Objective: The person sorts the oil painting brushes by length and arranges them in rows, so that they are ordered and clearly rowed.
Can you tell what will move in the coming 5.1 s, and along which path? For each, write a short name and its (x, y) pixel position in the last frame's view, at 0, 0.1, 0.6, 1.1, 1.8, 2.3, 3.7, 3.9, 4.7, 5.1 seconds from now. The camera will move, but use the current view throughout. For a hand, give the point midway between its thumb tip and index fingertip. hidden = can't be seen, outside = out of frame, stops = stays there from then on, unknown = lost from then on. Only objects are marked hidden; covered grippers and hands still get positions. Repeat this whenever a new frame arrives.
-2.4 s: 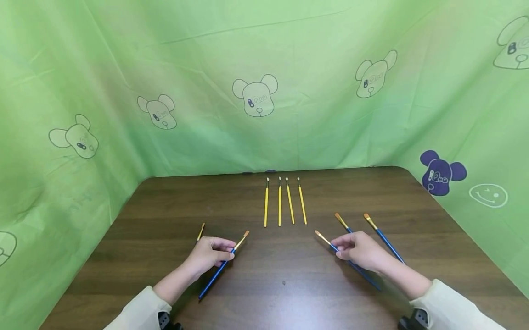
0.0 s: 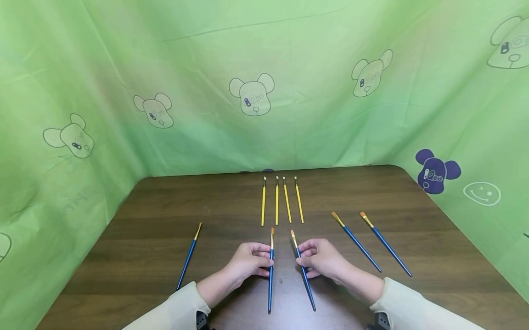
left hand: (288, 257) (288, 258) (291, 259) (293, 261) (292, 259) (292, 258) (292, 257) (290, 258) (262, 254) (237, 246)
right hand: (311, 258) (311, 258) (310, 258) (309, 260) (309, 258) (309, 256) (309, 256) (310, 256) (336, 244) (354, 238)

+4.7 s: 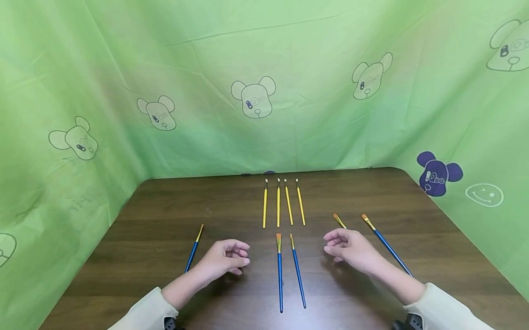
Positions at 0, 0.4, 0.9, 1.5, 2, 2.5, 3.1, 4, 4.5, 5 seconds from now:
blue flat paintbrush: (192, 258) (192, 258) (192, 258) (192, 258) (192, 258) (191, 257) (191, 257) (191, 256) (196, 257) (208, 256)
blue medium-tipped paintbrush: (342, 225) (342, 225) (342, 225) (342, 225) (342, 225) (358, 238) (361, 239) (361, 239) (359, 240) (350, 239)
left hand: (264, 255) (238, 247) (210, 239) (205, 244) (209, 245) (211, 246) (211, 245) (211, 244) (216, 242) (226, 241)
right hand: (338, 246) (356, 240) (372, 236) (371, 236) (369, 238) (367, 239) (367, 240) (369, 240) (367, 240) (361, 242)

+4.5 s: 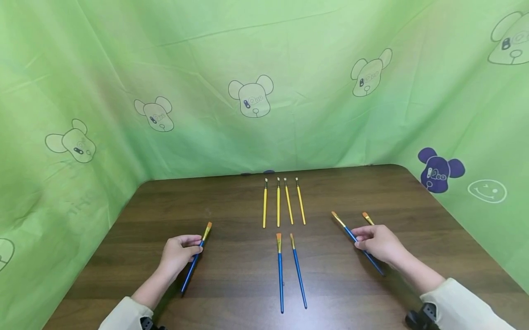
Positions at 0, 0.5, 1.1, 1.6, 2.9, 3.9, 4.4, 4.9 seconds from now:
blue flat paintbrush: (196, 258) (208, 257) (220, 256) (231, 257) (257, 266) (261, 269) (262, 270) hidden
blue medium-tipped paintbrush: (358, 244) (353, 246) (347, 247) (339, 253) (322, 267) stops
left hand: (216, 243) (226, 242) (237, 243) (248, 244) (273, 257) (279, 263) (278, 263) unknown
right hand: (369, 239) (363, 241) (357, 243) (349, 249) (332, 264) stops

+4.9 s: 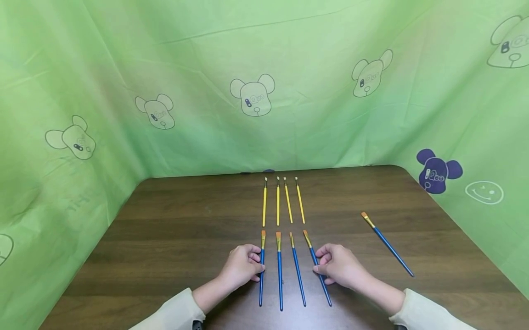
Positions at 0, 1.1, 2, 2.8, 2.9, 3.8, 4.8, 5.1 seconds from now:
right hand: (329, 264) (329, 262) (366, 236) (396, 228) (396, 229) (392, 234) stops

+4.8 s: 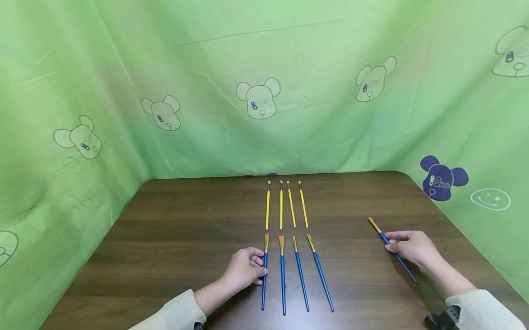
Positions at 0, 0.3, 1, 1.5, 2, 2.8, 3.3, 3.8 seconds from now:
blue round-tipped paintbrush: (393, 250) (387, 245) (367, 245) (356, 253) (350, 261) (348, 263) (347, 266) (350, 267)
right hand: (400, 241) (397, 242) (379, 248) (364, 259) (356, 265) stops

